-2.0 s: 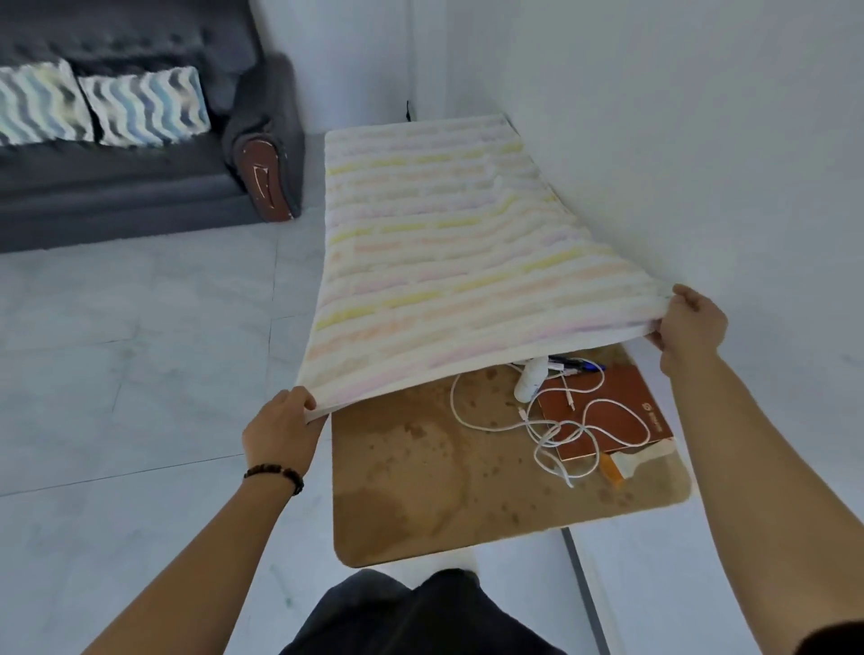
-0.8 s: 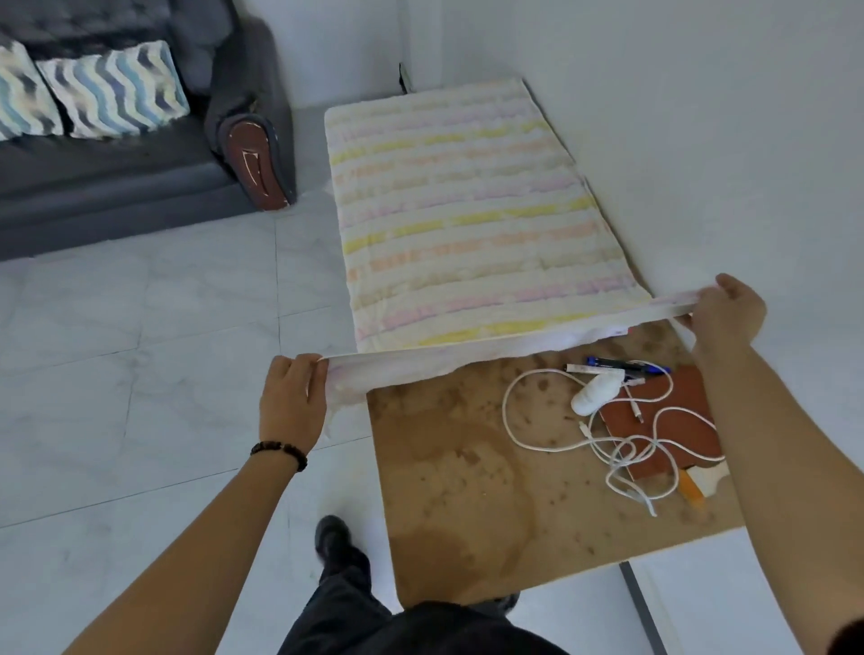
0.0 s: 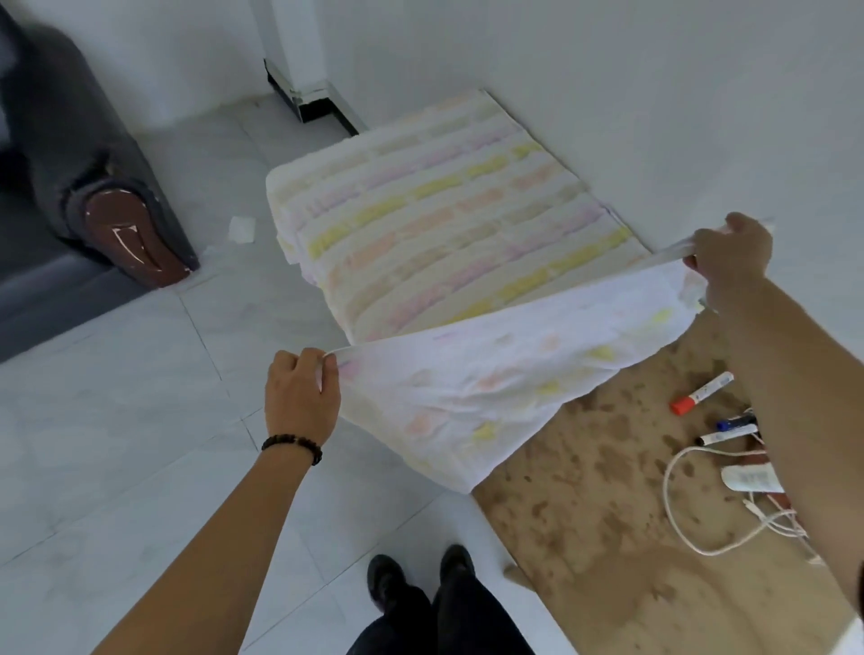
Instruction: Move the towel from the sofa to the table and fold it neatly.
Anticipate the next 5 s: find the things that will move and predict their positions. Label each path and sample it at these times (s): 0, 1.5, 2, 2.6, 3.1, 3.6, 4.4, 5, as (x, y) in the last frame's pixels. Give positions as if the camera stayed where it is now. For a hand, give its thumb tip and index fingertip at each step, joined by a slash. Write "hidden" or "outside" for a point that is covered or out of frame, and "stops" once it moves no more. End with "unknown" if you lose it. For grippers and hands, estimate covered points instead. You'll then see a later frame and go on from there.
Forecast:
white towel with pastel stripes: (466, 290) (462, 273) (476, 274) (476, 239) (435, 244) (427, 249) (440, 208) (439, 190)
left hand: (328, 358)/(322, 365) (545, 224)/(552, 210) (566, 205)/(572, 187) (456, 289)/(466, 268) (384, 313)/(401, 288) (368, 325)/(387, 300) (295, 165)/(287, 156) (337, 157)/(332, 198)
right hand: (699, 236)/(729, 214) (614, 278)/(635, 276) (621, 268)/(652, 272) (514, 333)/(541, 330) (445, 386)/(484, 396) (427, 396)/(468, 405) (364, 202)/(383, 188) (368, 137)/(379, 149)

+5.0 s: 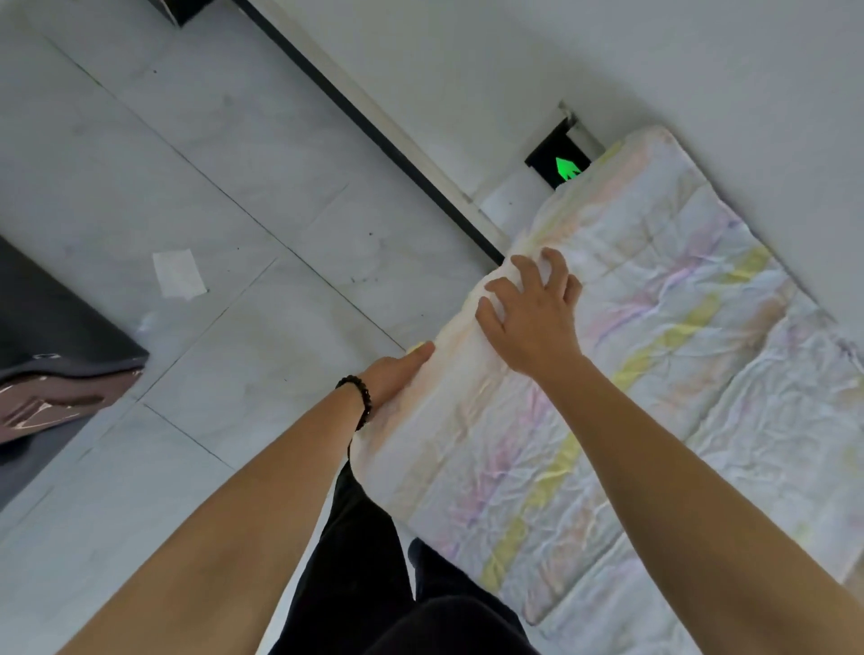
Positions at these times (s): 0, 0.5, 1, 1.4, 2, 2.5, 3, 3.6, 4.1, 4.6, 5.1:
white towel with pastel stripes: (635, 392) (569, 376) (682, 481) (716, 547) (748, 553) (705, 589) (741, 560) (745, 541) (711, 509) (678, 486) (675, 471)
left hand: (436, 342)/(422, 379) (397, 325)/(377, 326) (421, 408)/(391, 400) (496, 634)/(491, 609) outside outside outside (767, 427)/(774, 397) outside (810, 375)/(838, 337) (793, 360)/(791, 305)
right hand: (491, 302)/(500, 300) (482, 267)/(460, 263) (649, 257)/(671, 231) (692, 495)/(684, 455) (649, 540)/(623, 519) outside outside (775, 551)/(768, 523) outside outside (840, 464)/outside

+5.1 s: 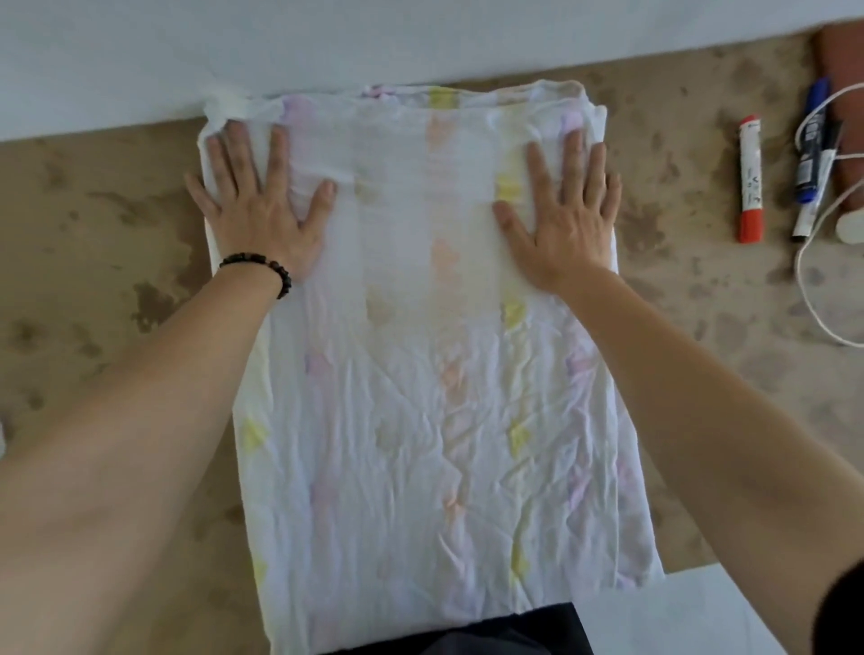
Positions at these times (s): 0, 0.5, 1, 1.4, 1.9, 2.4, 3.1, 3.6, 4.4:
white towel with pastel stripes: (425, 351) (412, 372) (460, 442) (487, 489) (462, 509) (460, 549) (462, 524) (482, 631) outside
left hand: (327, 186)/(276, 135) (422, 485)/(390, 424) (478, 566)/(431, 510) outside/(360, 641) (394, 594)/(378, 584) (395, 638)/(384, 642) (396, 598)/(376, 585) outside outside
right hand: (504, 206)/(539, 149) (595, 461)/(615, 447) (647, 525)/(660, 537) (647, 608)/(649, 604) (582, 557)/(623, 532) (556, 564)/(561, 581) (542, 560)/(557, 521) outside outside

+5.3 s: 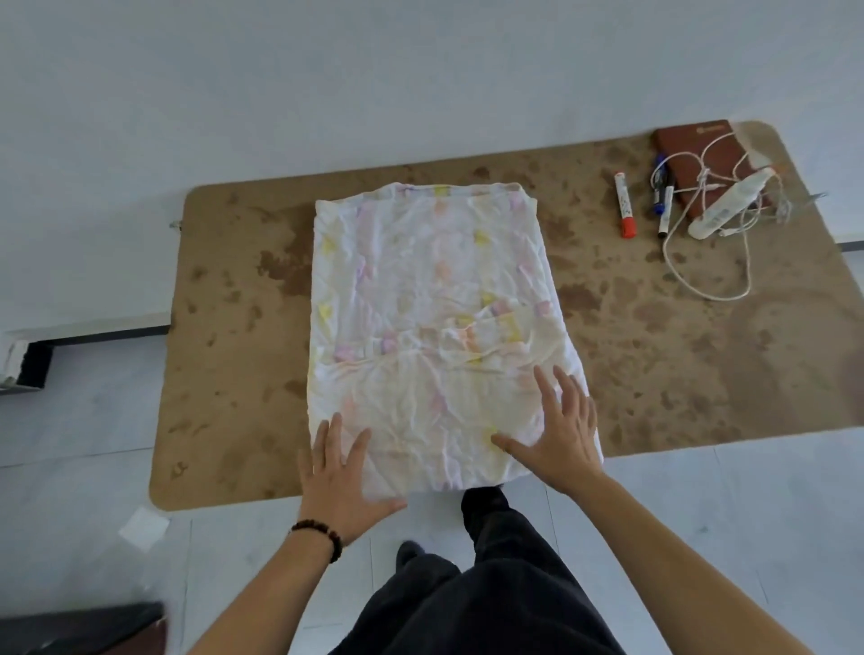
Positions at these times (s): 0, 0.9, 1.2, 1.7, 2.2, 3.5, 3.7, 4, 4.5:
white towel with pastel stripes: (439, 338) (407, 420) (409, 437) (432, 338) (428, 325) (368, 318) (346, 323) (340, 334) (347, 337)
left hand: (405, 495)/(363, 425) (285, 528)/(267, 559) (277, 515)/(274, 528) (299, 282)/(308, 288) (393, 326)/(367, 293) (300, 374)/(297, 363) (277, 376)/(293, 373) (270, 364)/(285, 374) (335, 402)/(313, 371)
right hand: (493, 435)/(545, 366) (553, 496)/(555, 487) (552, 478)/(559, 468) (513, 252)/(516, 249) (481, 314)/(497, 275) (405, 301)/(412, 288) (295, 344)/(316, 313) (328, 346)/(322, 329) (364, 354)/(376, 293)

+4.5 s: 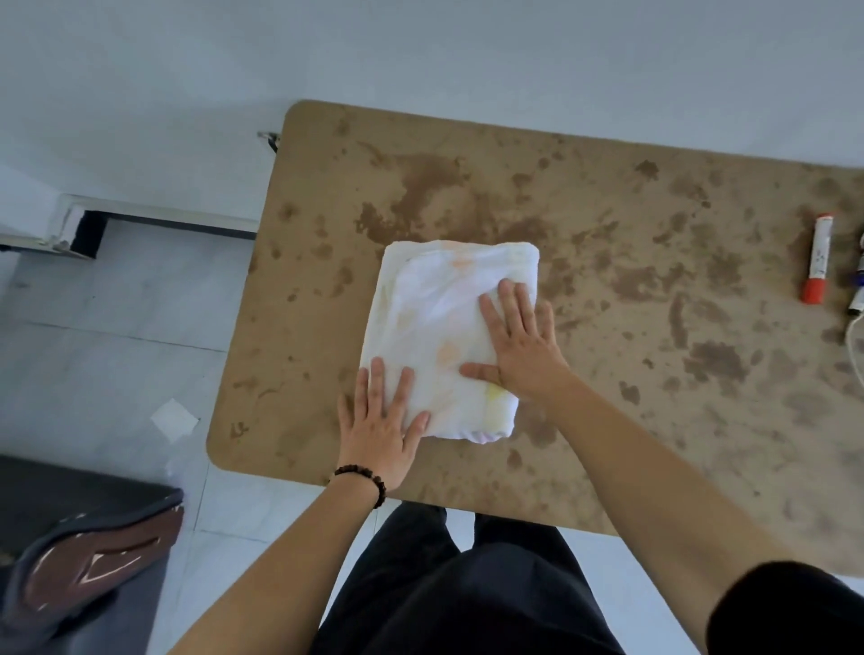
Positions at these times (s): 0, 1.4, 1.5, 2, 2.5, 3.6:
white towel with pastel stripes: (448, 340) outside outside outside outside outside
left hand: (421, 413)/(401, 368) outside outside outside outside outside
right hand: (462, 365)/(490, 295) outside outside outside outside outside

